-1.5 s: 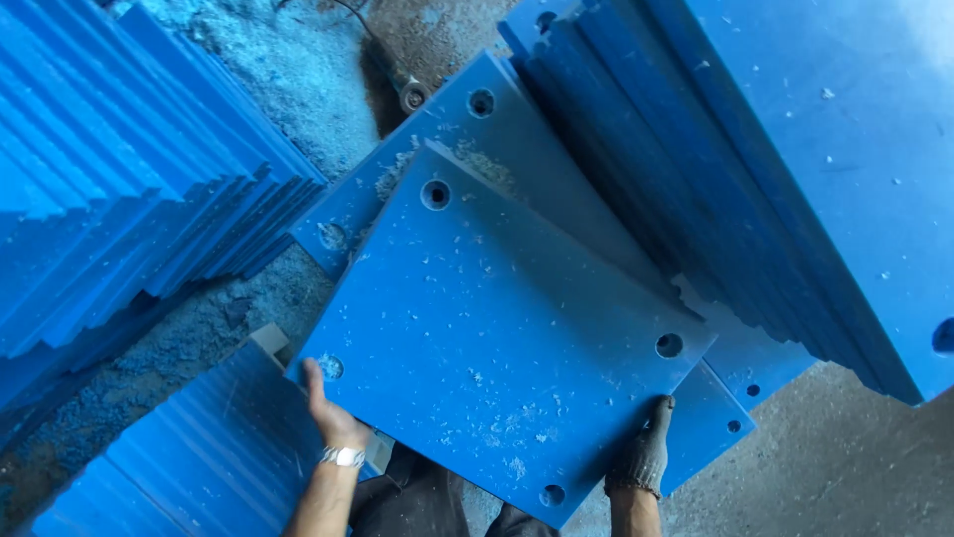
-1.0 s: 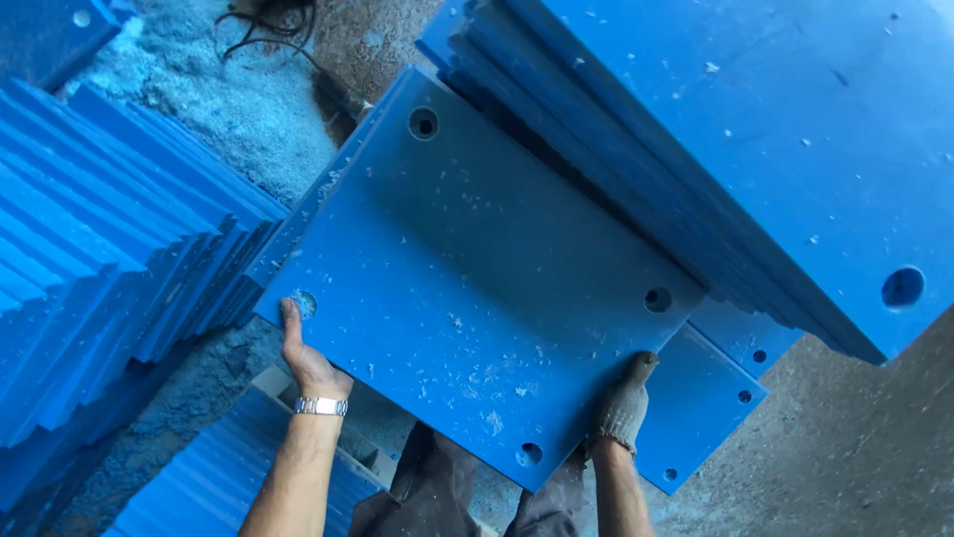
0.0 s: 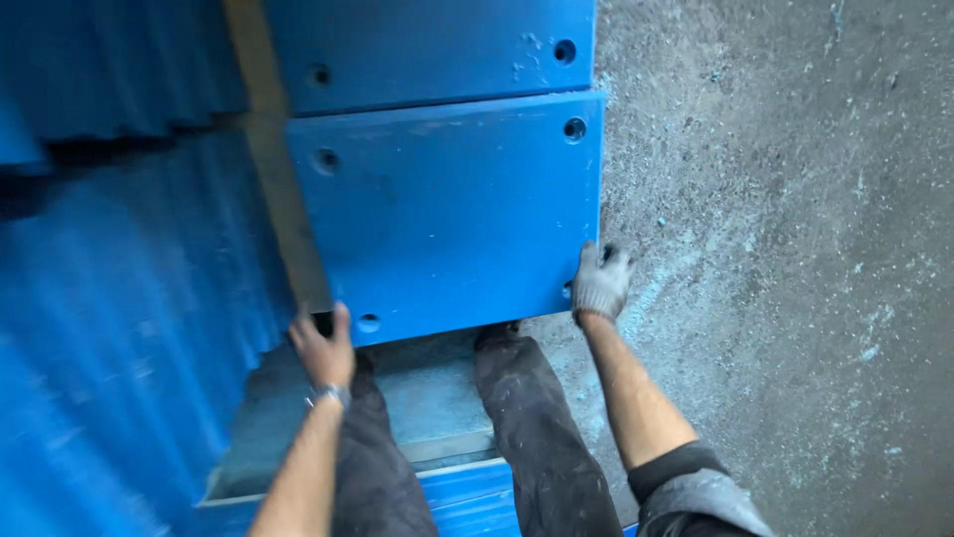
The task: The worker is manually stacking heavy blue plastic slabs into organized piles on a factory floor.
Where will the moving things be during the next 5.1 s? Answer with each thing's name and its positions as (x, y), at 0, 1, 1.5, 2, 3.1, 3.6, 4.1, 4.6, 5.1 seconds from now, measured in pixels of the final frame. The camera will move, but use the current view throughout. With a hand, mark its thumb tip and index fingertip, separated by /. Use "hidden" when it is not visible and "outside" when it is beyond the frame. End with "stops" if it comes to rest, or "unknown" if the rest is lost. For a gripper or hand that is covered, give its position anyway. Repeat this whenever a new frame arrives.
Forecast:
blue plastic slab: (452, 216) (500, 274) (550, 417) (294, 485) (17, 405) outside stops
blue plastic slab: hidden (435, 179) (435, 179) (435, 179) (435, 179) (435, 179) (454, 196) (499, 221) (513, 268)
left hand: (347, 312)/(316, 307) (370, 326)/(385, 323) outside/(375, 533) outside outside outside (347, 260)/(326, 272) (421, 326)/(423, 340) (405, 344)/(423, 330)
right hand: (589, 243)/(604, 251) (640, 201)/(630, 226) (713, 368)/(692, 363) (535, 372)/(538, 340) (194, 482)/(275, 443) (323, 405)/(317, 414) (589, 208)/(598, 212) (621, 141)/(609, 169) (624, 173)/(615, 191)

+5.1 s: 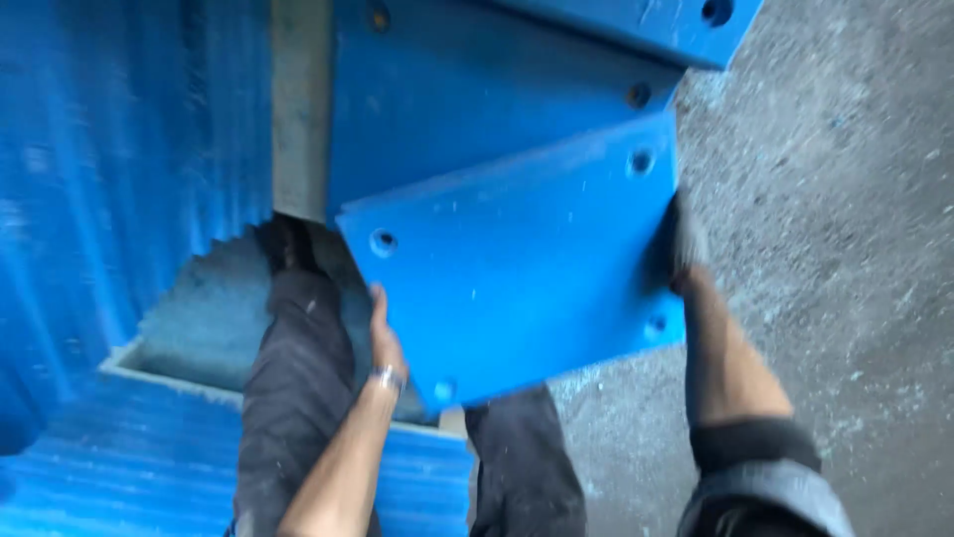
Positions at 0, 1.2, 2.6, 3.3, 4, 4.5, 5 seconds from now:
blue plastic slab: (522, 261) outside outside stops
blue plastic slab: (462, 97) (462, 97) (462, 97) (503, 154) (525, 424) (236, 422) outside
right hand: (682, 201)/(661, 216) (430, 367)/(493, 292) (408, 363)/(392, 365) (615, 234)/(617, 224) (635, 431)/(641, 396) unknown

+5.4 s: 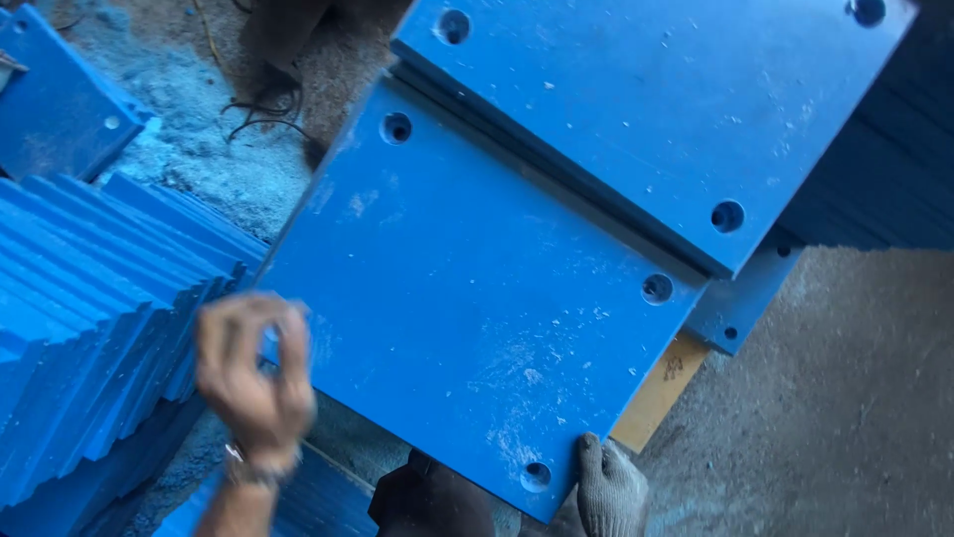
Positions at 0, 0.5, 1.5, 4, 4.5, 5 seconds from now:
blue plastic slab: (477, 298) (412, 288) hidden hidden hidden hidden
blue plastic slab: (748, 295) (748, 295) (696, 272) (512, 314) (511, 324) (511, 324)
blue plastic slab: hidden hidden hidden (744, 283) (744, 283) (678, 251)
left hand: (305, 317)/(302, 321) (675, 525)/(660, 524) (606, 290)/(582, 291) (354, 368)/(290, 357) (390, 368)/(342, 363) unknown
right hand: (590, 438)/(590, 445) (677, 442)/(657, 454) (782, 296)/(754, 300) (679, 393)/(679, 385) (672, 386)/(665, 395) (707, 326)/(706, 333)

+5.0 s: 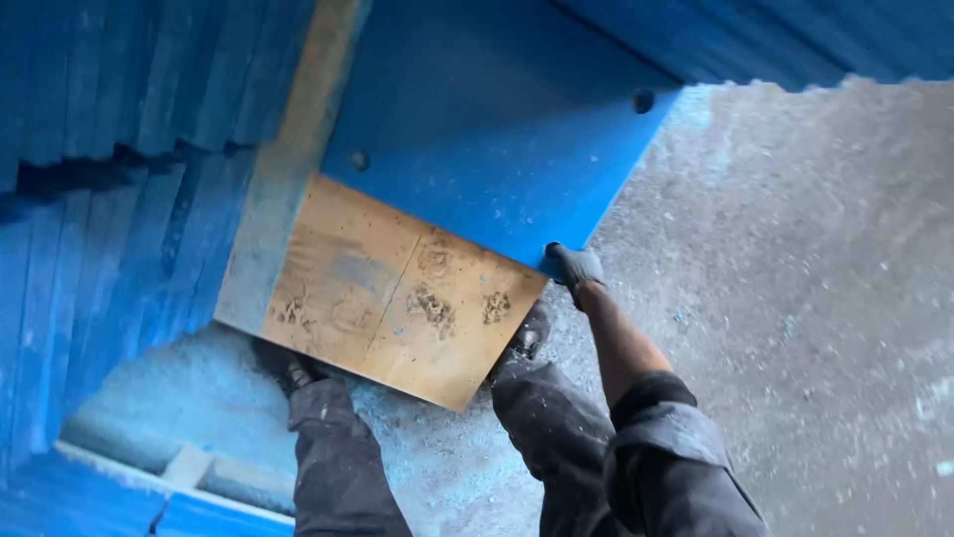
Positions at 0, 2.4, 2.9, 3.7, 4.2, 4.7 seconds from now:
blue plastic slab: (499, 127) outside outside outside outside hidden

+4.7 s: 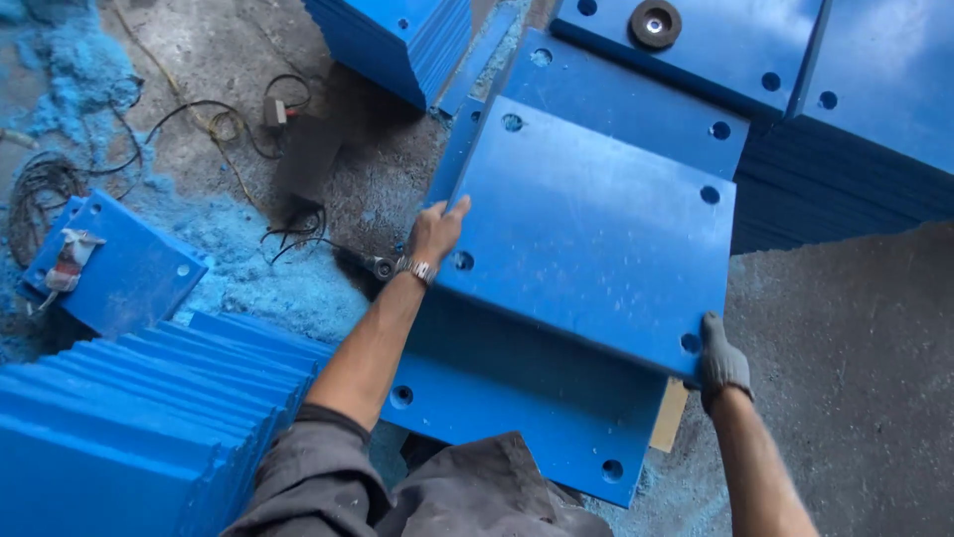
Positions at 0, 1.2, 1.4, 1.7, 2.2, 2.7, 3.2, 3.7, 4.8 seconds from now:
blue plastic slab: (589, 239) (619, 172) stops
gray work glove: hidden hidden hidden (554, 427) (485, 436) (413, 455) (416, 520) (424, 455) (463, 460)
left hand: (466, 202)/(451, 207) (476, 230)/(433, 200) (508, 315)/(489, 297) (506, 381)/(533, 388) (419, 386)/(438, 392) (379, 431)/(390, 425) (375, 463)/(371, 451) (388, 430)/(412, 420) (434, 427)/(450, 432)
right hand: (712, 317)/(698, 341) (667, 335)/(693, 339) (605, 372)/(628, 363) (514, 400)/(525, 382) (462, 452)/(464, 434) (446, 440)/(425, 435) (446, 534)/(413, 466) (447, 457)/(424, 440) (479, 467)/(452, 441)

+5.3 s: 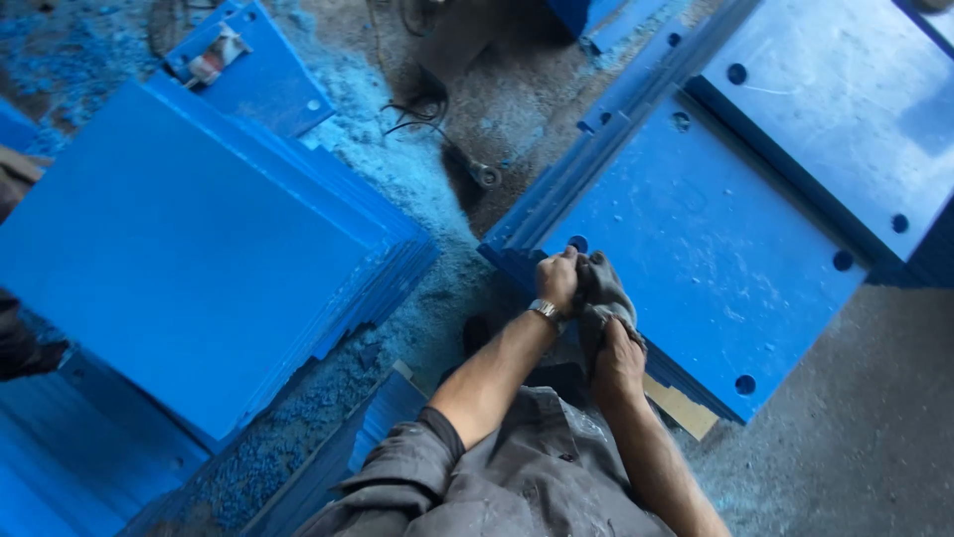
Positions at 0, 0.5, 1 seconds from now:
gray work glove: (602, 298) (615, 282) (458, 296)
left hand: (568, 240)/(582, 252) (585, 245)/(593, 254) (423, 266)/(434, 272)
right hand: (608, 318)/(593, 309) (639, 292)/(621, 290) (741, 240)/(719, 244)

